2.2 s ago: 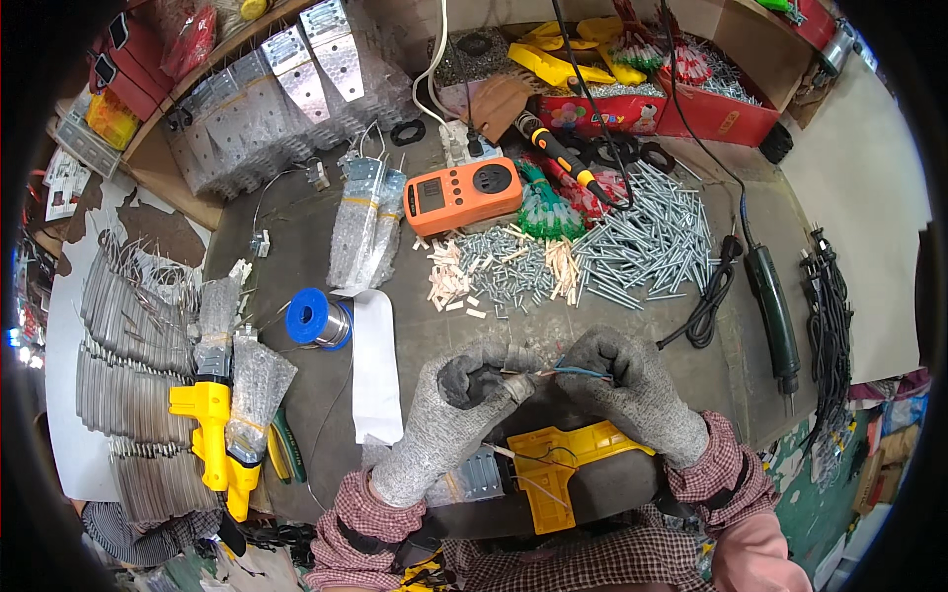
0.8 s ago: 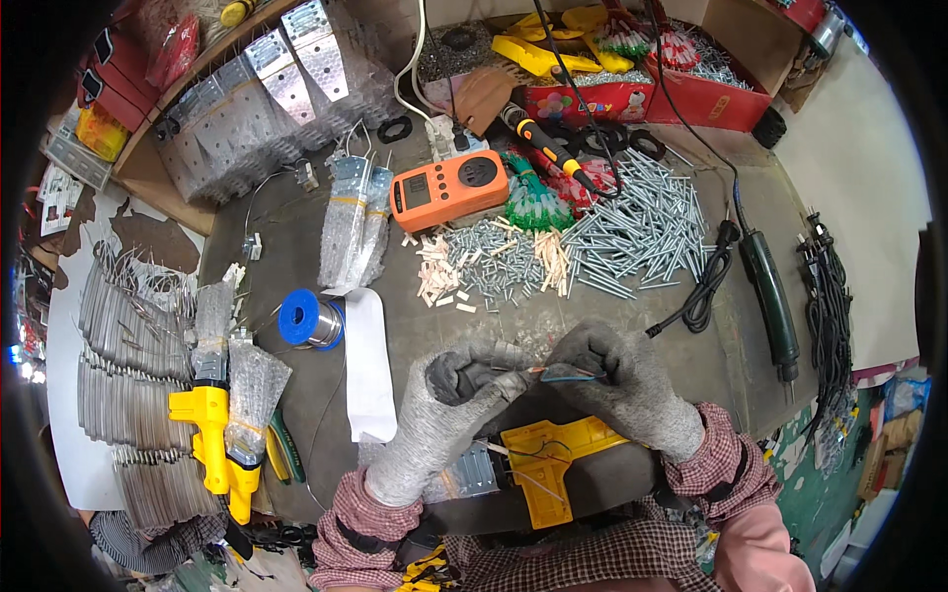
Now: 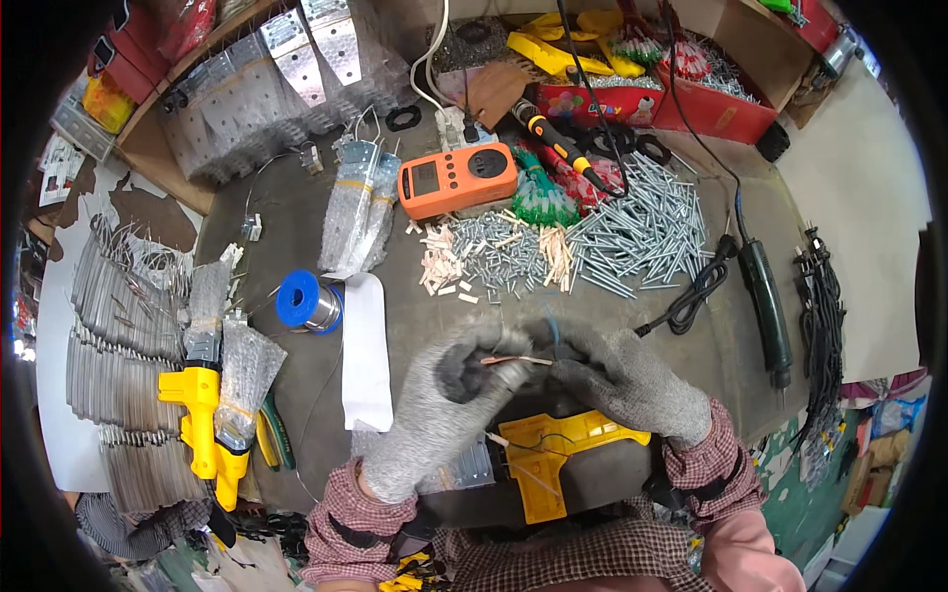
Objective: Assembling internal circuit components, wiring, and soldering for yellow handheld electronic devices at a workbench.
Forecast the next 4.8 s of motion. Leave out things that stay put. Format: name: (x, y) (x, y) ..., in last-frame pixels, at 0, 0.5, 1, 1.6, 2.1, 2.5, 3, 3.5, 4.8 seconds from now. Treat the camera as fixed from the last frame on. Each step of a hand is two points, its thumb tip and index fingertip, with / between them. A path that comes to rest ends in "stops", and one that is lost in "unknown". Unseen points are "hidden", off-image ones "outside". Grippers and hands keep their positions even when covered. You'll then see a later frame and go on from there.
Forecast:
yellow tool housing with bubble-wrapped metal blade: (533, 444) (533, 444) (534, 438) (538, 463) stops
bundled black power cord: (696, 293) (687, 305) (693, 325) (677, 343) (684, 341) (677, 345) (674, 354) (677, 351) (684, 342)
small white insulating sleeve: (498, 440) (498, 440) (498, 440) (496, 427) (495, 416) (507, 416) hidden hidden hidden
left hand: (524, 378)/(524, 356) (506, 382)/(501, 354) (553, 509)/(550, 480) (508, 440)/(508, 419) (522, 455)/(528, 440) (514, 442)/(497, 404) (518, 450)/(514, 426) (519, 453)/(519, 420) (526, 453)/(508, 391)
right hand: (557, 369)/(532, 322) (549, 392)/(533, 370) (561, 422)/(548, 405) (532, 438)/(523, 417) (552, 399)/(537, 381) (538, 424)/(529, 411) (540, 438)/(536, 423) (540, 442)/(536, 423) (556, 452)/(541, 427)

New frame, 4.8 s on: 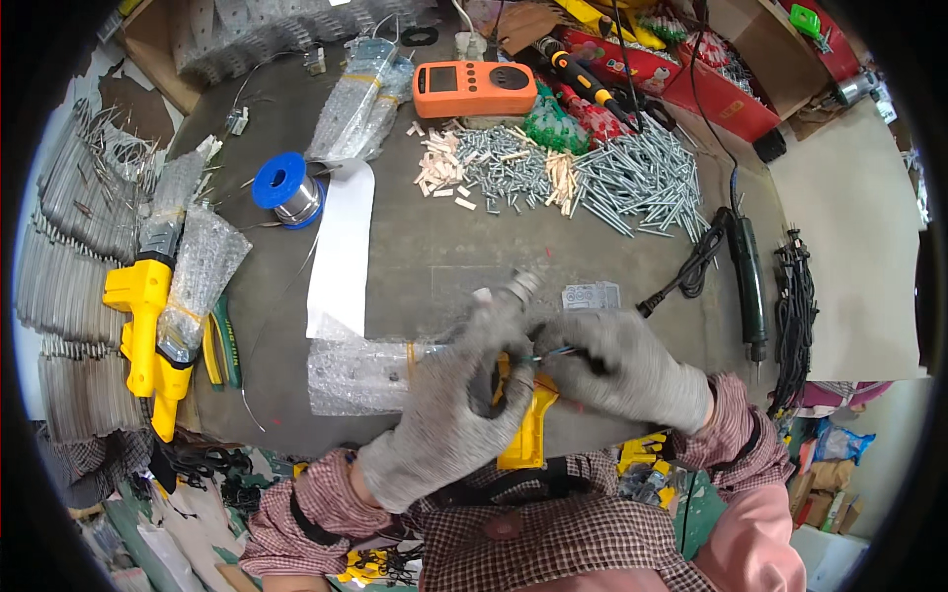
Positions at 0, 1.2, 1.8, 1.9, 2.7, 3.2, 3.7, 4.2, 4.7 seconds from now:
bundled black power cord: (699, 263) (718, 264) (745, 265) (744, 267) (752, 274) (749, 275) (747, 273) (739, 265) (726, 247)
left hand: (520, 372)/(518, 285) (513, 357)/(529, 333) (551, 373)/(535, 343) (537, 364)/(519, 341) (535, 367)/(502, 347) (532, 385)/(496, 381) (536, 360)/(514, 360) (519, 361)/(508, 351) (502, 273)/(507, 261)
right hand: (552, 374)/(537, 344) (586, 346)/(572, 322) (562, 359)/(552, 337) (551, 366)/(538, 345) (557, 366)/(550, 344) (561, 368)/(555, 344) (558, 357)/(550, 338) (555, 362)/(549, 339) (557, 345)/(549, 327)

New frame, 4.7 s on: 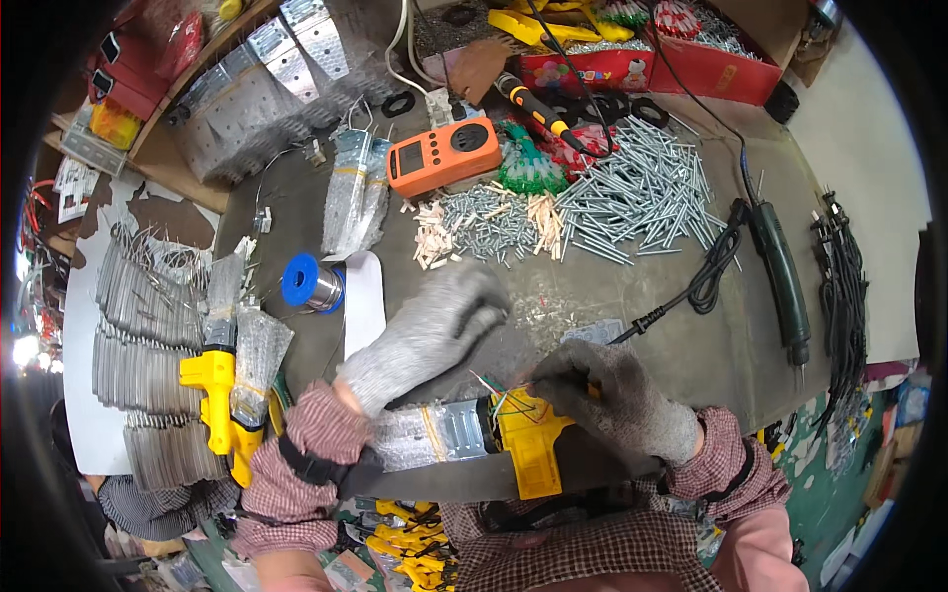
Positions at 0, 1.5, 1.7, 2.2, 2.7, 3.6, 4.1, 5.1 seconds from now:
left hand: (502, 328)/(504, 317) (527, 416)/(520, 391) (521, 392)/(508, 390) (481, 387)/(468, 390) (463, 277)/(471, 256) (450, 394)/(449, 377) (487, 401)/(493, 377) (347, 167)/(328, 145)
right hand: (549, 393)/(542, 377) (557, 419)/(538, 385) (555, 405)/(548, 382) (514, 396)/(523, 344) (503, 399)/(497, 375) (505, 402)/(497, 376) (520, 406)/(508, 375) (531, 344)/(522, 325)

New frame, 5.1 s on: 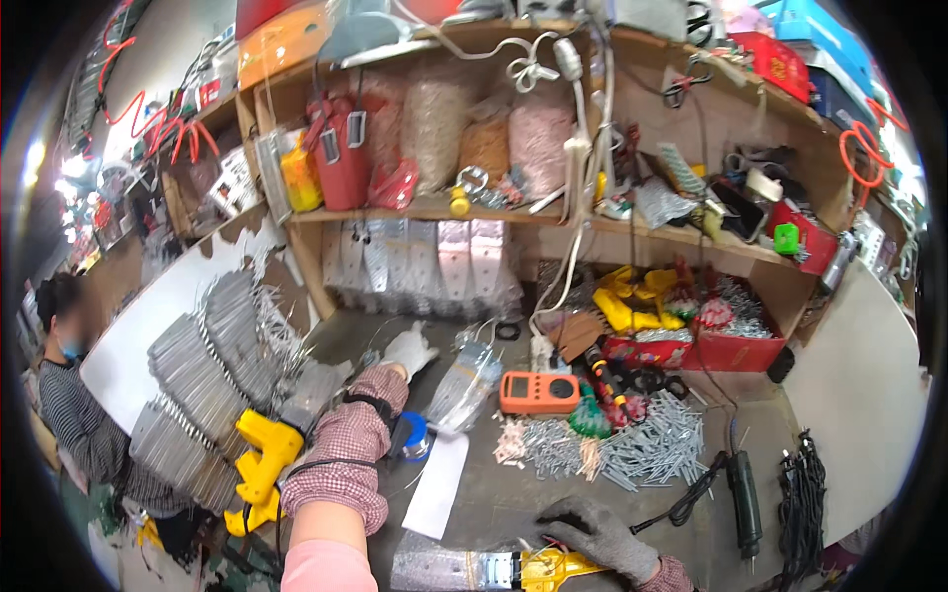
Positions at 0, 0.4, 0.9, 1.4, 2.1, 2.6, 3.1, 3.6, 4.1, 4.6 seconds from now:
small metal thermostat switch with white lead: (433, 338) (436, 338) (596, 543) (648, 590) outside outside hidden hidden hidden outside
left hand: (437, 360)/(427, 332) (432, 349)/(428, 343) (563, 553)/(561, 521) outside outside/(528, 575) (457, 580)/(478, 549) (456, 576)/(480, 552) (455, 577)/(478, 553) (470, 584)/(494, 555) outside
right hand: (552, 531)/(548, 519) (569, 516)/(567, 497) (565, 552)/(603, 489) (621, 588)/(628, 570) outside/(626, 591) (630, 584)/(613, 576) outside/(591, 585) outside/(545, 585) outside/(536, 584) outside

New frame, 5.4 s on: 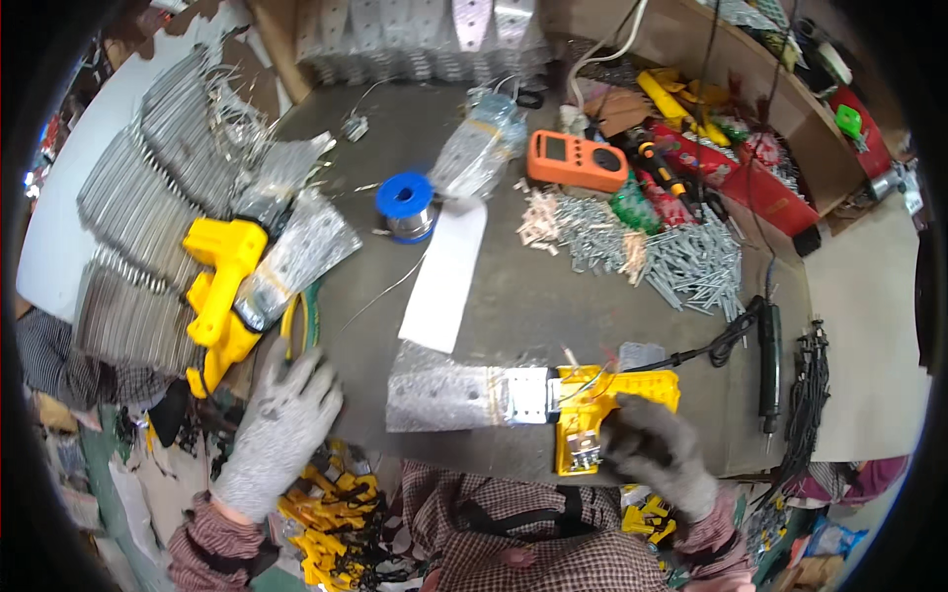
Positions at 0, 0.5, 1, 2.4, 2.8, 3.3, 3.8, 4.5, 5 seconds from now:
black and orange soldering iron: (656, 163) (662, 153) (741, 384) (691, 407) (691, 407) (691, 403) (664, 400) (681, 396) (678, 401)
strand of solder wire from a blue spool: (388, 290) (388, 290) (412, 300) (446, 287) (441, 293) (450, 274) (445, 284) (447, 281) (442, 301)
left hand: (333, 417)/(344, 398) (310, 415)/(318, 401) (470, 440)/(485, 416) (553, 402)/(595, 366) (539, 401)/(578, 363) (537, 384)/(533, 343) (518, 368)/(530, 354) (508, 365)/(513, 317) (517, 447)/(541, 444)
right hand: (621, 454)/(624, 415) (646, 167)/(651, 142) (757, 389)/(762, 378) (700, 423)/(726, 388) (692, 424)/(732, 394) (727, 418)/(716, 393) (698, 423)/(696, 398) (698, 407)/(706, 396) (717, 385)/(695, 378)

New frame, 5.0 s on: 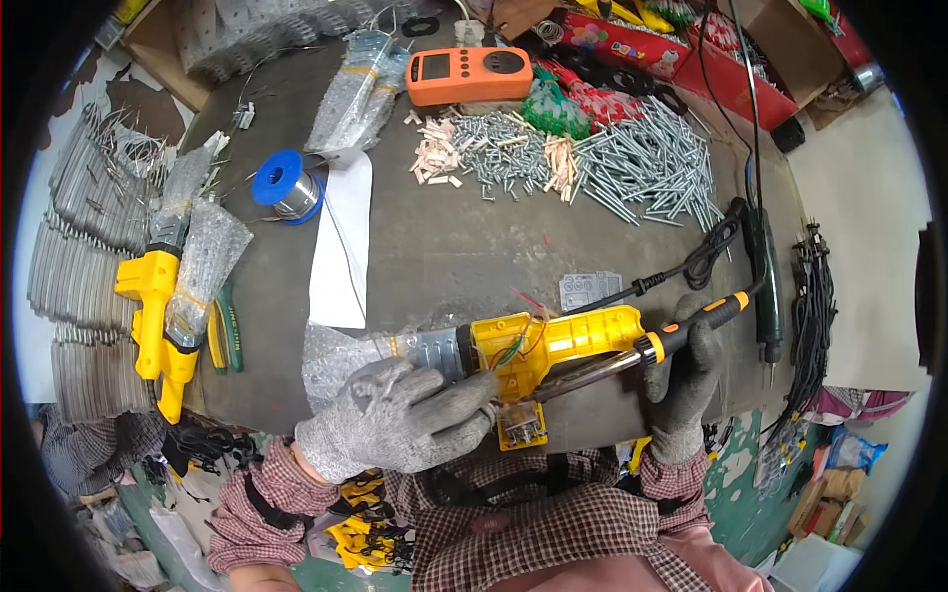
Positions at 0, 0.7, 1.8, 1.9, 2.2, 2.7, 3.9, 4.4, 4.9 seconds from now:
black and orange soldering iron: (653, 346) (648, 349) (631, 349) stops
strand of solder wire from a blue spool: (348, 266) (370, 261) (355, 263) (355, 263) (360, 262) (363, 261) (372, 263) stops
left hand: (456, 420)/(481, 415) (480, 403)/(514, 373) (434, 421)/(467, 394) (437, 422)/(471, 395) (455, 427)/(493, 394) (465, 423)/(495, 388) (470, 415)/(502, 393) (477, 394)/(528, 352) (479, 398)/(529, 359)
right hand: (704, 323)/(676, 313) (699, 322)/(672, 317) (674, 320)/(657, 313) (673, 320)/(657, 313) (673, 321)/(655, 313) (671, 324)/(654, 314) (673, 326)/(657, 316) (680, 317)/(657, 321) (677, 317)/(655, 321)

